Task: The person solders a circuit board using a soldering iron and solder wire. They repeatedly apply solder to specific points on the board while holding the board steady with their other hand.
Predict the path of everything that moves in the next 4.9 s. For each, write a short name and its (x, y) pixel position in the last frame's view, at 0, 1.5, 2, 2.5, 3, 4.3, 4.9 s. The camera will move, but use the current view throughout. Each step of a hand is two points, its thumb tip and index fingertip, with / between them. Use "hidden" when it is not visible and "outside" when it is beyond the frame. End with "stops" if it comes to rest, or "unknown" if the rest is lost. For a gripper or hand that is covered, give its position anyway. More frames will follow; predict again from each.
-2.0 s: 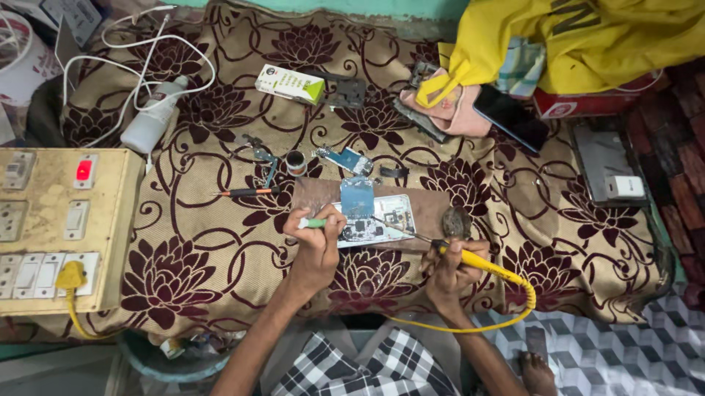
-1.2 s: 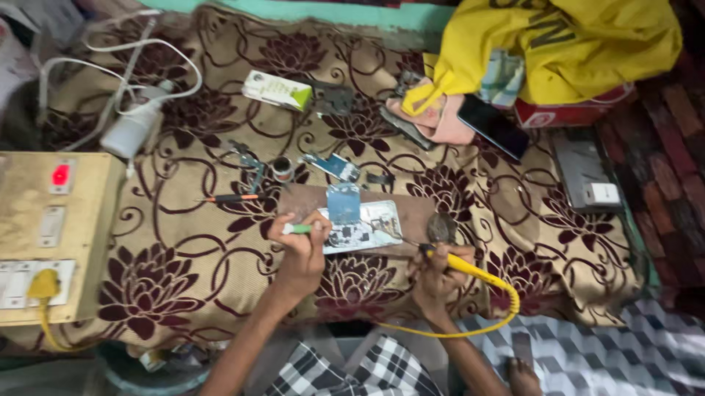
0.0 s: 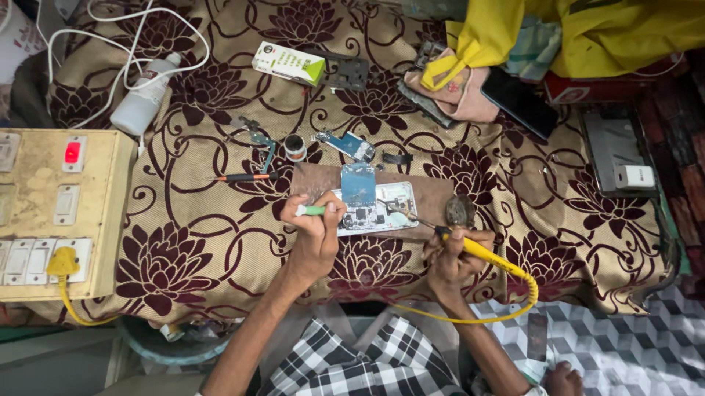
left hand: (332, 207)/(316, 198) (334, 208)/(317, 206) (334, 208)/(319, 199) (337, 212)/(322, 211) (335, 211)/(319, 203) (335, 210)/(320, 205) (335, 208)/(321, 210)

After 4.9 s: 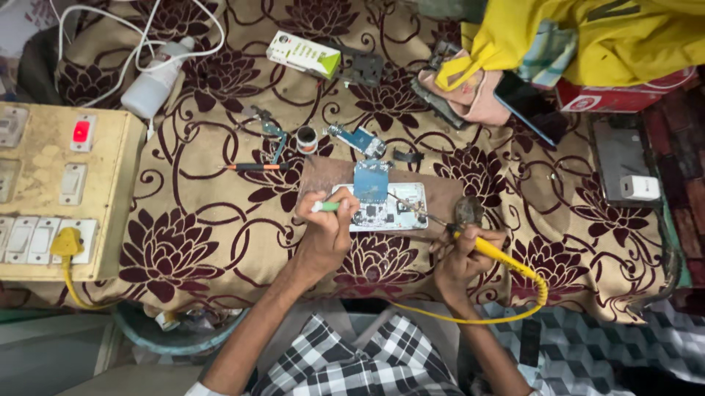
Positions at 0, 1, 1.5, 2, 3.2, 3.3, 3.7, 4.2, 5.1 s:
right hand: (472, 232)/(474, 232) (474, 234)/(473, 237) (474, 234)/(473, 234) (478, 235)/(476, 238) (478, 244)/(473, 246) (476, 243)/(473, 247) (474, 236)/(472, 244) (454, 226)/(460, 244) (484, 227)/(474, 238)

